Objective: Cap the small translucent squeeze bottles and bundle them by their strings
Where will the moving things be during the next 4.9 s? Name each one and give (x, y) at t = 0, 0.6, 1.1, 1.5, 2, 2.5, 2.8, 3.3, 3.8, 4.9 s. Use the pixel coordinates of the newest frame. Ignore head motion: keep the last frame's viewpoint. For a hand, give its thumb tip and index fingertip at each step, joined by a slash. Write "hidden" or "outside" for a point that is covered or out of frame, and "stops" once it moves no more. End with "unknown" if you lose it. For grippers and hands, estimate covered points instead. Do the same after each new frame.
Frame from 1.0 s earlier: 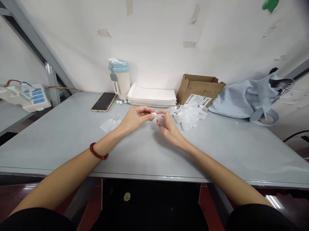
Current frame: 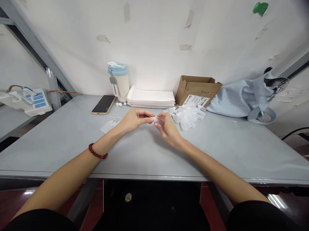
small translucent squeeze bottle: (158, 121) (158, 121) (157, 121) (157, 121) (158, 123) (158, 121) (156, 120) (157, 120) (157, 120) (186, 104)
small white bottle cap: (154, 119) (155, 119) (154, 119) (154, 121) (155, 122) (153, 118) (152, 118) (154, 118) (152, 119) (182, 100)
left hand: (155, 120)/(155, 117) (156, 118)/(156, 118) (156, 121)/(153, 120) (155, 118)/(152, 121) (156, 120)/(153, 128) (154, 116)/(151, 123) (154, 115)/(150, 123) (155, 117)/(153, 123) (155, 119)/(150, 126) (138, 108)/(138, 108)
right hand: (156, 124)/(157, 118) (155, 120)/(159, 118) (156, 122)/(159, 118) (155, 123)/(159, 119) (155, 122)/(160, 117) (154, 122)/(158, 120) (155, 123)/(154, 123) (157, 120)/(157, 127) (157, 121)/(152, 118) (185, 104)/(185, 98)

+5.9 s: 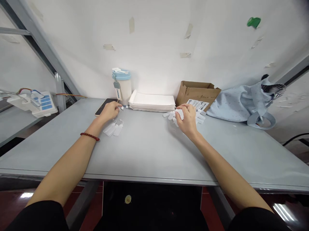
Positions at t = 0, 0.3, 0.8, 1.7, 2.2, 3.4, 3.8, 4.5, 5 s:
small translucent squeeze bottle: hidden hidden hidden (145, 124) (157, 125) (157, 129) (160, 131) stops
small white bottle cap: (122, 108) (123, 109) (128, 111) (133, 109) (153, 121) (154, 127) (156, 126) (157, 126) (157, 129)
left hand: (119, 109)/(123, 108) (123, 113)/(123, 112) (129, 112)/(129, 112) (135, 110)/(134, 109) (154, 123)/(153, 121) (156, 129)/(156, 127) (158, 128)/(157, 126) (159, 128)/(158, 127) (159, 131)/(159, 129)
right hand: (177, 112)/(176, 109) (171, 117)/(169, 115) (124, 136)/(129, 125) (142, 132)/(143, 118) (159, 133)/(155, 122) (154, 126)/(158, 128) (156, 125)/(160, 131) (158, 123)/(162, 131) (159, 124)/(163, 132)

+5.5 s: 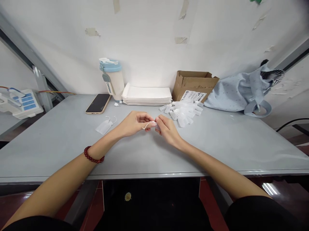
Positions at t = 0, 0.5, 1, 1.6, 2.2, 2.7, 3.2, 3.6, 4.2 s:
small translucent squeeze bottle: (156, 126) (155, 126) (157, 126) (155, 118) (157, 122) (154, 119) (154, 119) (156, 118) (174, 108)
small white bottle cap: (154, 123) (153, 124) (154, 126) (150, 116) (152, 120) (150, 117) (151, 117) (152, 116) (172, 104)
left hand: (157, 126)/(155, 125) (156, 121)/(154, 124) (157, 126)/(154, 128) (153, 115)/(148, 120) (154, 119)/(152, 122) (152, 114)/(151, 119) (153, 117)/(152, 120) (153, 117)/(154, 119) (113, 105)/(119, 104)
right hand: (155, 117)/(160, 126) (154, 118)/(157, 127) (155, 117)/(158, 125) (153, 120)/(155, 123) (156, 116)/(154, 126) (154, 116)/(156, 124) (155, 115)/(158, 125) (156, 111)/(161, 123) (172, 107)/(172, 103)

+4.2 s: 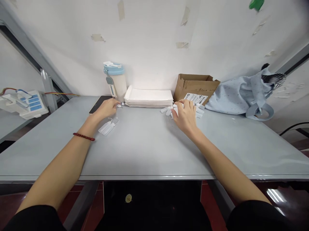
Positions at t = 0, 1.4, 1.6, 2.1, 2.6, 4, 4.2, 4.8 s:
small translucent squeeze bottle: (175, 110) (165, 122) (165, 122) hidden hidden hidden hidden hidden
small white bottle cap: (174, 106) (167, 117) (167, 117) hidden hidden hidden hidden hidden
small translucent squeeze bottle: hidden (112, 131) (125, 127) (154, 120) (155, 118) (155, 121) (155, 122) (157, 126)
small white bottle cap: (119, 105) (121, 103) (123, 103) (146, 119) (150, 119) (151, 119) (151, 121) (152, 123)
left hand: (115, 107)/(121, 105) (122, 103)/(122, 102) (124, 104)/(124, 102) (148, 121)/(148, 118) (152, 121)/(153, 119) (152, 120)/(152, 119) (152, 121)/(152, 120) (154, 124)/(153, 121)
right hand: (174, 109)/(174, 105) (104, 135)/(114, 125) (121, 133)/(124, 121) (157, 128)/(152, 115) (154, 117)/(153, 115) (152, 120)/(153, 123) (153, 123)/(154, 123) (155, 121)/(158, 126)

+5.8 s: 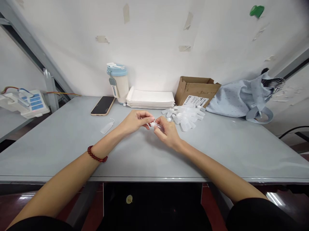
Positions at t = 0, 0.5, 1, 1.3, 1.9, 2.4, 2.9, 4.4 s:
small translucent squeeze bottle: (156, 126) (158, 126) (160, 124) (156, 117) (155, 117) (156, 119) (157, 122) (176, 113)
small white bottle cap: (153, 124) (155, 124) (155, 121) (151, 116) (151, 116) (151, 117) (153, 120) (174, 109)
left hand: (156, 118)/(155, 122) (158, 125)/(156, 128) (156, 122)/(154, 124) (154, 115)/(151, 119) (154, 115)/(152, 121) (154, 119)/(152, 123) (154, 122)/(155, 125) (124, 109)/(126, 106)
right hand: (155, 128)/(157, 127) (158, 123)/(159, 127) (159, 114)/(160, 124) (156, 119)/(155, 121) (157, 118)/(153, 115) (157, 119)/(153, 121) (157, 118)/(156, 126) (173, 110)/(169, 110)

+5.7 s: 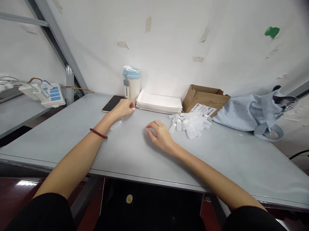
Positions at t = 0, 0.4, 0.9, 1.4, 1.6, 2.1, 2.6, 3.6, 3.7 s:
small translucent squeeze bottle: (116, 125) (122, 126) (128, 127) (167, 129) (167, 130) (167, 130) (168, 127) (170, 133) (171, 135)
small white bottle cap: (134, 108) (132, 101) (134, 103) (161, 118) (162, 118) (163, 121) (163, 124) (163, 126) (164, 128)
left hand: (133, 110)/(135, 109) (134, 103)/(132, 100) (137, 104)/(135, 101) (163, 120)/(162, 116) (164, 120)/(163, 117) (166, 122)/(163, 120) (165, 125)/(163, 122) (165, 128)/(163, 125) (165, 130)/(163, 126)
right hand: (148, 129)/(145, 129) (105, 128)/(121, 121) (125, 134)/(128, 123) (169, 137)/(162, 125) (170, 136)/(160, 126) (168, 137)/(157, 127) (171, 135)/(158, 130) (167, 128)/(170, 130) (168, 127)/(170, 133)

